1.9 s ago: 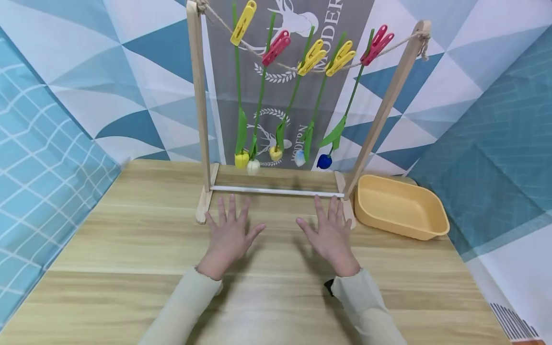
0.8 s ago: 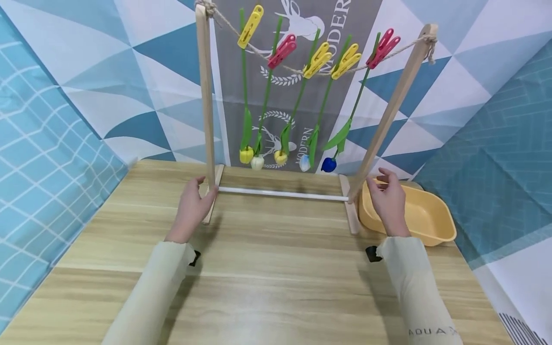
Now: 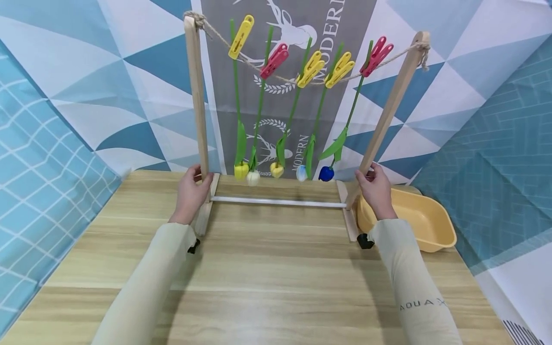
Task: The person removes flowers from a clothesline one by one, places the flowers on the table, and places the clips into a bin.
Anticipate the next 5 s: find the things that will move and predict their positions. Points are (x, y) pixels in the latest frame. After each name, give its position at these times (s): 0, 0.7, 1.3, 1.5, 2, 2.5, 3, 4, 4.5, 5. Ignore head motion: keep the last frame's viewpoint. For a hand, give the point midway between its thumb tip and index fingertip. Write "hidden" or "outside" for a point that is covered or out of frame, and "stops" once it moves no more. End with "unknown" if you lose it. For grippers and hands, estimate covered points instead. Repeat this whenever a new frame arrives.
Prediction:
left hand: (202, 169) (202, 175) (202, 179) (201, 178) (199, 175) (193, 170) (204, 162) (217, 129) (225, 118) (229, 105)
right hand: (360, 165) (358, 168) (360, 173) (360, 172) (364, 169) (372, 168) (352, 166) (301, 141) (278, 117) (248, 68)

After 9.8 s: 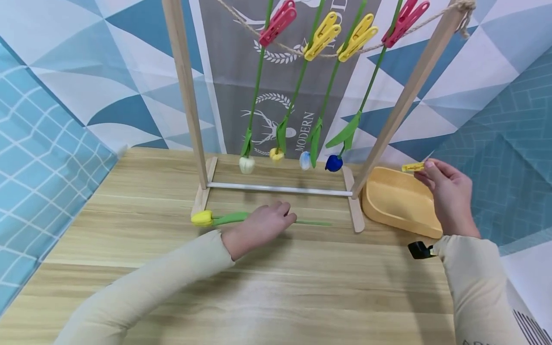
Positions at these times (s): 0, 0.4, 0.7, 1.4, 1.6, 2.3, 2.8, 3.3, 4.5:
yellow tulip: (247, 218) (252, 220) (254, 218) (256, 217) (255, 217) (255, 215) (254, 214) (252, 214) (261, 233)
yellow clothespin: (414, 168) (396, 188) (389, 193) (378, 199) (378, 200) (380, 205) (379, 206) (380, 207) hidden
right hand: (423, 159) (402, 180) (393, 187) (378, 193) (375, 196) (377, 207) (378, 210) (376, 209) (366, 181)

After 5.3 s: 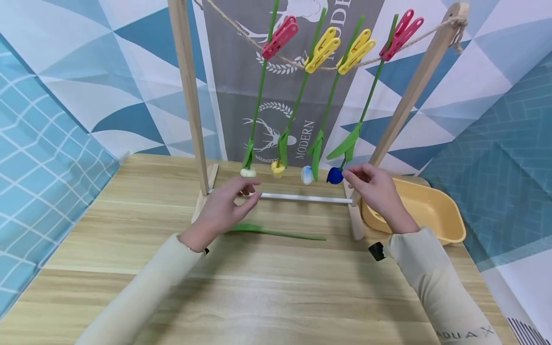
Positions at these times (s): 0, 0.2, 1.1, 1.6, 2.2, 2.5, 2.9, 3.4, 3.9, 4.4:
left hand: (254, 191) (246, 181) (230, 154) (233, 145) (234, 132) (239, 121) (245, 106) (251, 97) (254, 91) (257, 91)
right hand: (340, 173) (333, 169) (316, 151) (312, 139) (302, 119) (293, 99) (286, 71) (282, 32) (282, 16) (283, 15)

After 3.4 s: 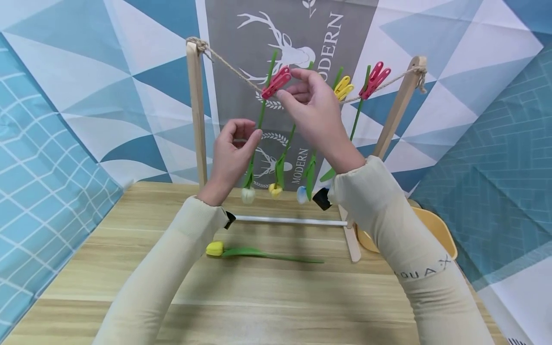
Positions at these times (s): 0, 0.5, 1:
right hand: (278, 79) (278, 67) (279, 65)

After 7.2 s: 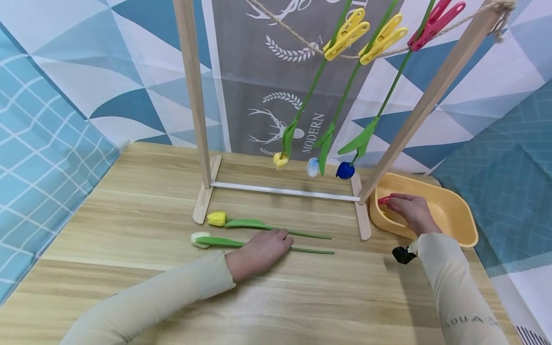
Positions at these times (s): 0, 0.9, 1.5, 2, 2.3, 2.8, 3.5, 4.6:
left hand: (279, 248) (278, 246) (273, 245) (269, 245) (268, 245) (267, 244) (263, 228) (280, 141)
right hand: (387, 197) (387, 206) (386, 210) (387, 211) (389, 209) (394, 191) (388, 170) (365, 113)

